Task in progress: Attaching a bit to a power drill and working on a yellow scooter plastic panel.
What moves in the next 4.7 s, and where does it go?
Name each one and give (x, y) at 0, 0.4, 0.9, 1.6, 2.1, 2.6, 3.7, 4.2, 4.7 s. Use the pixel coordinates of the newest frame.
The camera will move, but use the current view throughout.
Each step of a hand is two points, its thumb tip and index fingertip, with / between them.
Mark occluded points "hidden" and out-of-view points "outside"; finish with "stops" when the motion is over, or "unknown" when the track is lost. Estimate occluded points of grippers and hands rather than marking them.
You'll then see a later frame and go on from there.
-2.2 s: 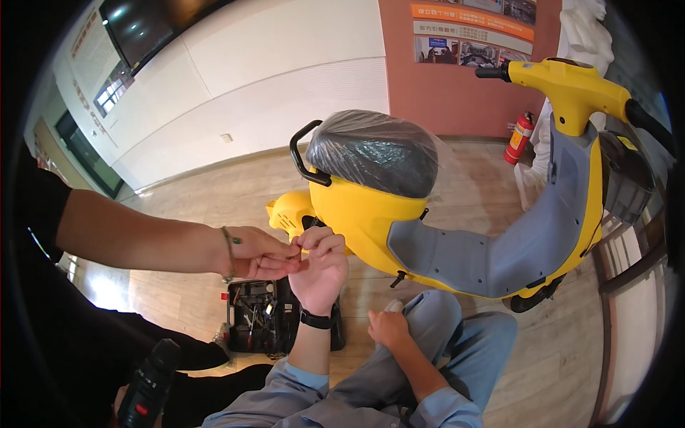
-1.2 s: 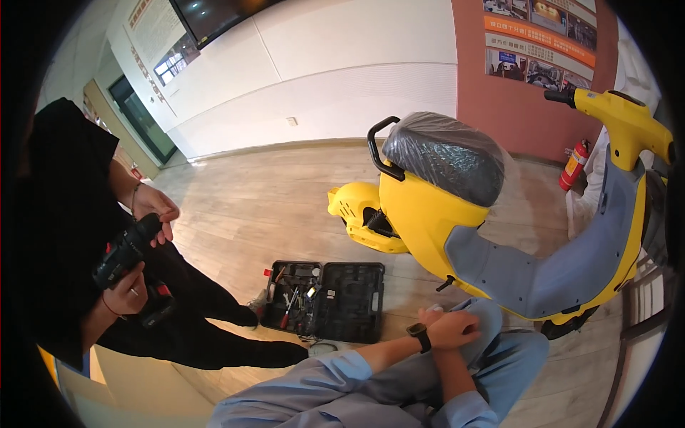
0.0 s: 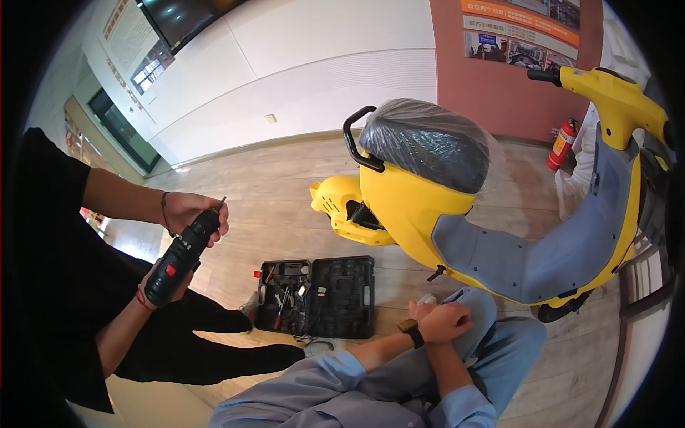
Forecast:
black and red cordless drill: (182, 257) (182, 257) (182, 257) (182, 257) (182, 257) (182, 257) (182, 257) (182, 257) (280, 326)
left hand: (469, 325)/(461, 322) (469, 325)/(461, 321) (468, 325)/(460, 322) (469, 324)/(462, 321) (470, 323)/(462, 321) (470, 322)/(462, 320) (468, 321)/(460, 319) (399, 272)/(400, 281) (365, 268)/(369, 276)
right hand: (414, 313)/(419, 315) (413, 312)/(417, 314) (413, 311)/(419, 315) (414, 313)/(416, 314) (414, 314)/(417, 314) (411, 314)/(415, 315) (411, 318)/(418, 319) (382, 329)/(390, 329) (285, 355)/(296, 311)

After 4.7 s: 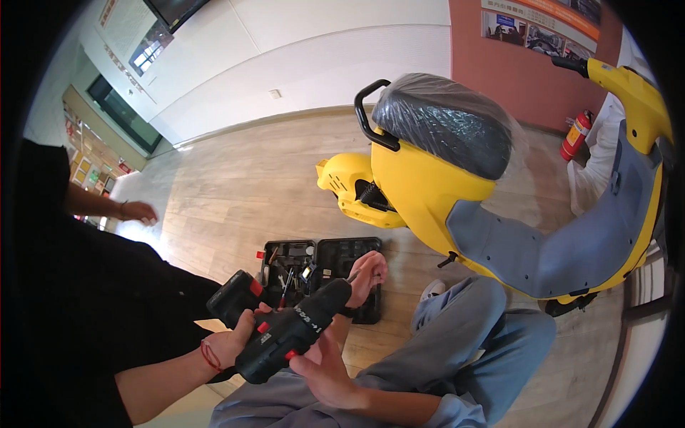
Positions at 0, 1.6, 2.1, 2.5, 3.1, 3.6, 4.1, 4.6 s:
black and red cordless drill: (285, 335) (559, 245) (557, 255) (544, 251) (544, 269) (545, 264) (552, 252) (553, 254)
left hand: (376, 255)/(380, 264) (532, 222)/(539, 217) (538, 224)/(545, 224) (528, 219)/(534, 225) (542, 240)/(544, 250) (536, 240)/(537, 251) (544, 238)/(548, 243) (542, 247)/(545, 231)
right hand: (290, 359)/(301, 307) (529, 282)/(528, 270) (516, 296)/(514, 293) (507, 293)/(530, 275) (540, 268)/(519, 263) (538, 260)/(514, 261) (540, 260)/(520, 260) (536, 264)/(526, 256)

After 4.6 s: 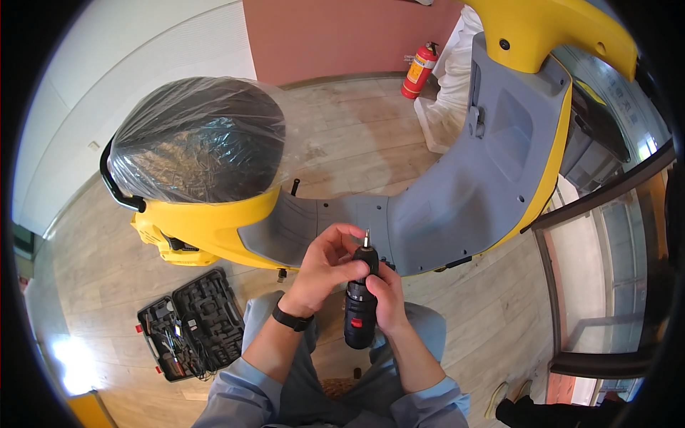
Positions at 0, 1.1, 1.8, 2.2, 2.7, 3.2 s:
left hand: (362, 263)/(367, 231) (350, 253)/(361, 241) (364, 256)/(371, 250) (357, 240)/(369, 247) (348, 242)/(358, 247) (344, 240)/(357, 243)
right hand: (367, 277)/(352, 268) (349, 273)/(340, 269) (360, 276)/(349, 270) (359, 275)/(347, 268) (351, 281)/(343, 277) (349, 280)/(339, 276)

